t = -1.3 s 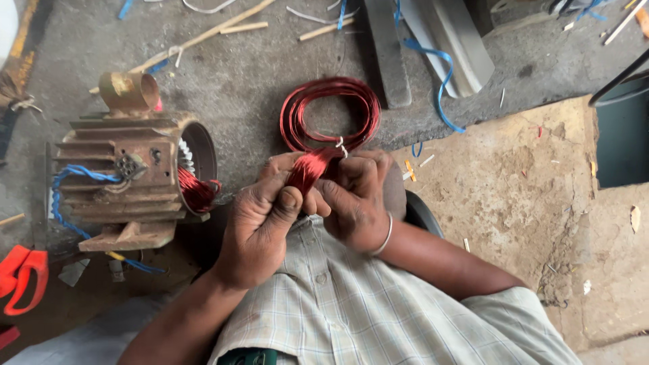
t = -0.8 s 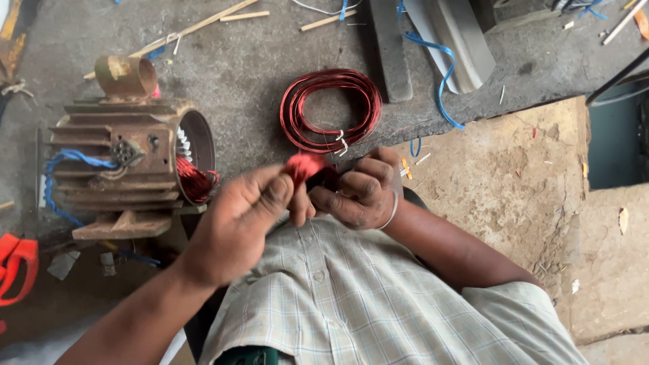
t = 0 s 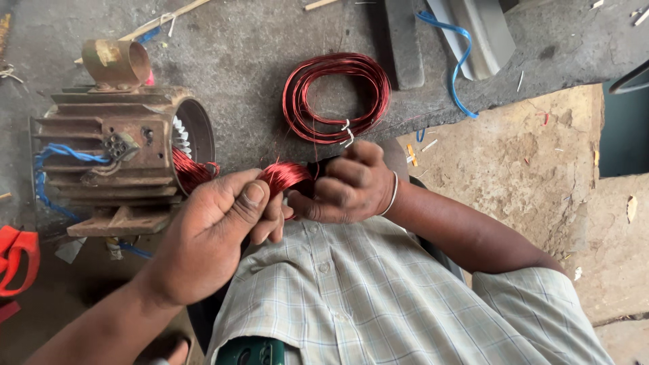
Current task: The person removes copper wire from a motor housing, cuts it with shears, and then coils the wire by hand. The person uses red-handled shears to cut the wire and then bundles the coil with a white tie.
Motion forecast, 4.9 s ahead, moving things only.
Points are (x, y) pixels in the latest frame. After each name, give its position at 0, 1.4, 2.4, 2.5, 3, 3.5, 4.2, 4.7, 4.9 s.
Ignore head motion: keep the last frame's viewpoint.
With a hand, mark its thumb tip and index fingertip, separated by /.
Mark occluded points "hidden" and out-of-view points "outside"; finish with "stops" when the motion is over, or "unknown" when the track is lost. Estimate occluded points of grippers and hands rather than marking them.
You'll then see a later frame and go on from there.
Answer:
small red copper wire coil: (288, 178) (296, 176) (546, 98) (467, 122) (423, 195) (396, 154) (389, 155) (381, 172) (386, 157)
left hand: (258, 183)/(274, 221) (279, 181)/(310, 199) (346, 174)/(360, 158) (347, 187)/(362, 170) (339, 154)/(346, 155) (332, 169)/(334, 171) (350, 164)/(337, 147) (340, 170)/(334, 150) (334, 173)/(338, 163)
right hand: (295, 206)/(288, 201) (303, 192)/(271, 159) (525, 143)/(557, 62) (443, 161)/(485, 89) (397, 216)/(415, 149) (376, 189)/(390, 117) (370, 191)/(379, 122) (359, 209)/(366, 144) (388, 202)/(387, 125)

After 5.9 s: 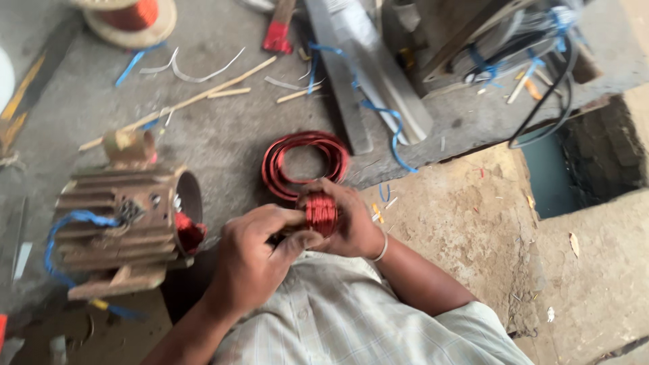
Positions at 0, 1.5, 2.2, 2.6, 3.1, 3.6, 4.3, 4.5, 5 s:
small red copper wire coil: (319, 214) (283, 221) (279, 214) (275, 214) (292, 187) (303, 185) (294, 183) (296, 187) (298, 191)
left hand: (320, 233)/(303, 215) (256, 187)/(286, 193) (225, 184)/(241, 189) (232, 190)/(243, 176) (299, 208)/(294, 198) (292, 206)/(288, 196) (290, 203)/(289, 194) (295, 211)/(292, 197) (293, 220)/(297, 198)
right hand: (296, 244)/(302, 193) (323, 212)/(278, 193) (280, 248)/(283, 206) (283, 226)/(281, 215) (296, 216)/(293, 195) (309, 205)/(307, 192) (315, 203)/(315, 187) (314, 208)/(312, 193) (317, 215)/(315, 197)

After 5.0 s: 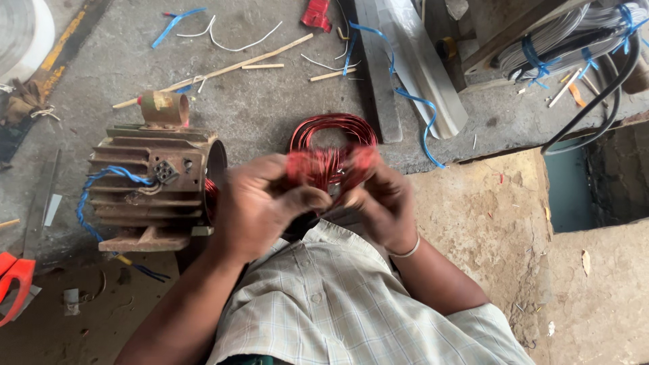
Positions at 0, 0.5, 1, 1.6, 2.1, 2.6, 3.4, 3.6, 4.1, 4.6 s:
small red copper wire coil: (329, 172) (320, 196) (302, 202) (302, 207) (302, 211) (296, 219) (282, 259) (282, 254) (274, 245) (262, 241)
left hand: (324, 200)/(328, 179) (336, 221)/(324, 199) (303, 175)/(307, 164) (316, 203)/(309, 198) (242, 175)/(266, 196) (250, 198)/(266, 200) (284, 277)/(287, 255) (281, 277)/(281, 250) (275, 256)/(276, 234) (267, 264)/(269, 247)
right hand: (343, 199)/(343, 181) (318, 218)/(313, 201) (310, 226)/(315, 205) (298, 206)/(299, 194) (284, 242)/(299, 213) (300, 255)/(318, 230) (304, 284)/(314, 255) (305, 280)/(313, 252) (300, 273)/(303, 248) (290, 257)/(288, 240)

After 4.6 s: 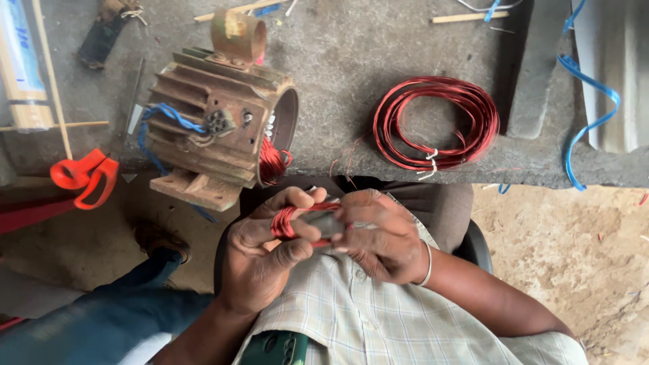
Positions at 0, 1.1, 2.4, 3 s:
small red copper wire coil: (307, 224) (302, 214) (287, 136) (284, 133)
left hand: (305, 254)/(312, 235) (303, 246)/(298, 236) (156, 130)/(168, 113) (166, 121)/(191, 112)
right hand: (334, 249)/(337, 229) (318, 249)/(312, 221) (318, 170)/(295, 138) (302, 166)/(281, 135)

